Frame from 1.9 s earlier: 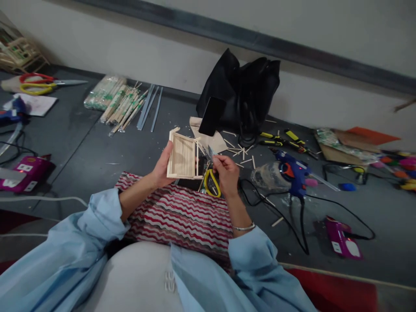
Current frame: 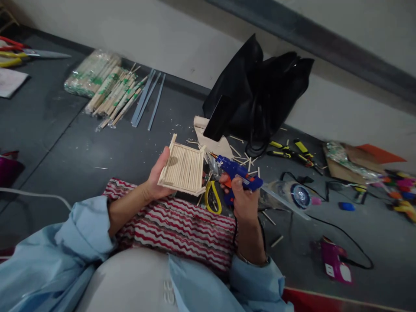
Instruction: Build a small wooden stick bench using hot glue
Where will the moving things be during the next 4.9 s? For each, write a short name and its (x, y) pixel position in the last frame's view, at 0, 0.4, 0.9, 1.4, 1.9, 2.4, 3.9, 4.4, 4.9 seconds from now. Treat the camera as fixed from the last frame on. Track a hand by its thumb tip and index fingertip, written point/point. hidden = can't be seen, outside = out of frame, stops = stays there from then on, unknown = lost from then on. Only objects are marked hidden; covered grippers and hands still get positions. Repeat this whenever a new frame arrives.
left hand: (167, 145)/(199, 157) (172, 149)/(197, 159) (176, 153)/(198, 159) (177, 158)/(194, 159) (182, 162)/(199, 166) (182, 164)/(202, 172) (180, 161)/(204, 173) (178, 159)/(202, 174) (175, 150)/(199, 160)

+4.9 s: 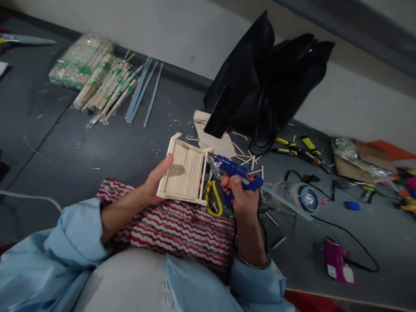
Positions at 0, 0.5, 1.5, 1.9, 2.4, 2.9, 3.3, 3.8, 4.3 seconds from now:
blue hot glue gun: (238, 173) (238, 174) (227, 176) (227, 176) (228, 176) (228, 176) stops
left hand: (171, 150)/(199, 159) (174, 152)/(197, 159) (199, 176)/(195, 149) (200, 178)/(195, 149) (202, 179)/(195, 149) (200, 178)/(194, 149) (197, 173)/(193, 148) (185, 158)/(200, 161) (189, 164)/(200, 159)
right hand: (231, 174)/(224, 186) (229, 175)/(223, 184) (213, 178)/(218, 186) (213, 178)/(218, 186) (213, 178)/(218, 185) (215, 178)/(218, 183) (217, 178)/(219, 182) stops

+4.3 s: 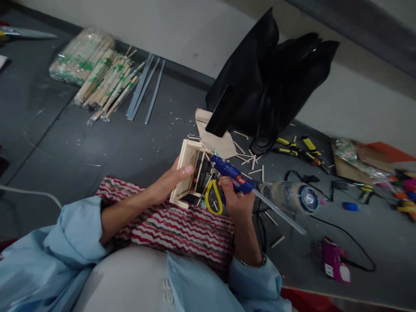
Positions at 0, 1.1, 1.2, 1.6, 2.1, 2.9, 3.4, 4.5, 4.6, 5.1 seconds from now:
blue hot glue gun: (232, 174) (231, 175) (231, 175) (232, 175) (232, 175) (234, 175) (239, 173) (248, 178) stops
left hand: (191, 162)/(201, 158) (196, 169)/(197, 151) (196, 169)/(196, 151) (192, 165)/(197, 154) (190, 164)/(201, 159) (181, 152)/(199, 165) (172, 143)/(201, 157) (177, 191)/(181, 168) (174, 195)/(180, 172) (186, 174)/(194, 172)
right hand: (220, 175)/(219, 182) (219, 176)/(219, 182) (219, 176)/(219, 182) (219, 175)/(219, 181) (218, 176)/(218, 180) (221, 175)/(221, 184) (232, 175)/(224, 186) (242, 180)/(226, 191) stops

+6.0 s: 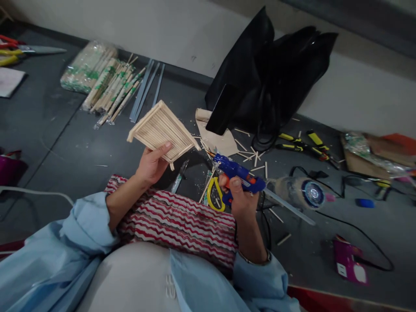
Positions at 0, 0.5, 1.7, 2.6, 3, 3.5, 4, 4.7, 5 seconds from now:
small wooden stick bench: (162, 133) (165, 138) (169, 157) (169, 157) (167, 155) (169, 150) (172, 135) (186, 133) (186, 124)
left hand: (174, 143)/(170, 130) (179, 149)/(176, 138) (181, 157)/(184, 150) (181, 156)/(186, 149) (180, 154)/(180, 145) (182, 154)/(182, 146) (181, 147)/(177, 137) (183, 118)/(196, 107) (195, 118)/(198, 106)
right hand: (231, 177)/(222, 182) (224, 176)/(222, 181) (225, 176)/(222, 183) (225, 176)/(223, 184) (224, 175)/(222, 183) (221, 175)/(222, 183) (217, 174)/(219, 183) (235, 178)/(226, 183) (218, 179)/(220, 183)

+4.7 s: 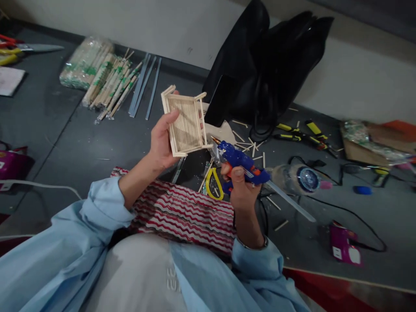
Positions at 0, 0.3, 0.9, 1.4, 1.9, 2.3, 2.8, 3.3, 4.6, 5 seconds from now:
small wooden stick bench: (185, 124) (184, 114) (199, 121) (200, 122) stops
blue hot glue gun: (242, 162) (233, 165) (225, 167) stops
left hand: (182, 109)/(194, 99) (193, 107)/(197, 97) (207, 122)/(204, 92) (210, 122)/(207, 95) (214, 124)/(207, 95) (215, 126)/(209, 93) (214, 124)/(209, 91) (211, 130)/(206, 88) (209, 128)/(206, 91) (214, 126)/(207, 94)
right hand: (233, 166)/(225, 173) (217, 168)/(220, 173) (210, 170)/(219, 180) stops

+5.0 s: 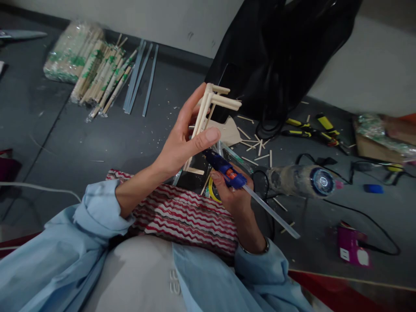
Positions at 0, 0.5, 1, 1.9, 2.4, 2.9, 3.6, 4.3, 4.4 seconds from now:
small wooden stick bench: (205, 121) (203, 120) (204, 120) (187, 117) (187, 117) (178, 121) (181, 119) (184, 124) (184, 124)
blue hot glue gun: (226, 169) (226, 168) (228, 167) (242, 166) (237, 166) (232, 156) stops
left hand: (218, 126)/(209, 86) (215, 123)/(207, 84) (212, 124)/(209, 86) (166, 85)/(203, 104) (156, 93)/(203, 100) (151, 96)/(197, 103) (159, 95)/(200, 103) (168, 98)/(202, 109) (168, 98)/(202, 110)
right hand: (209, 171)/(221, 181) (210, 171)/(221, 181) (212, 171)/(220, 180) (235, 166)/(231, 182) (232, 167)/(228, 181) (238, 152)/(223, 168) stops

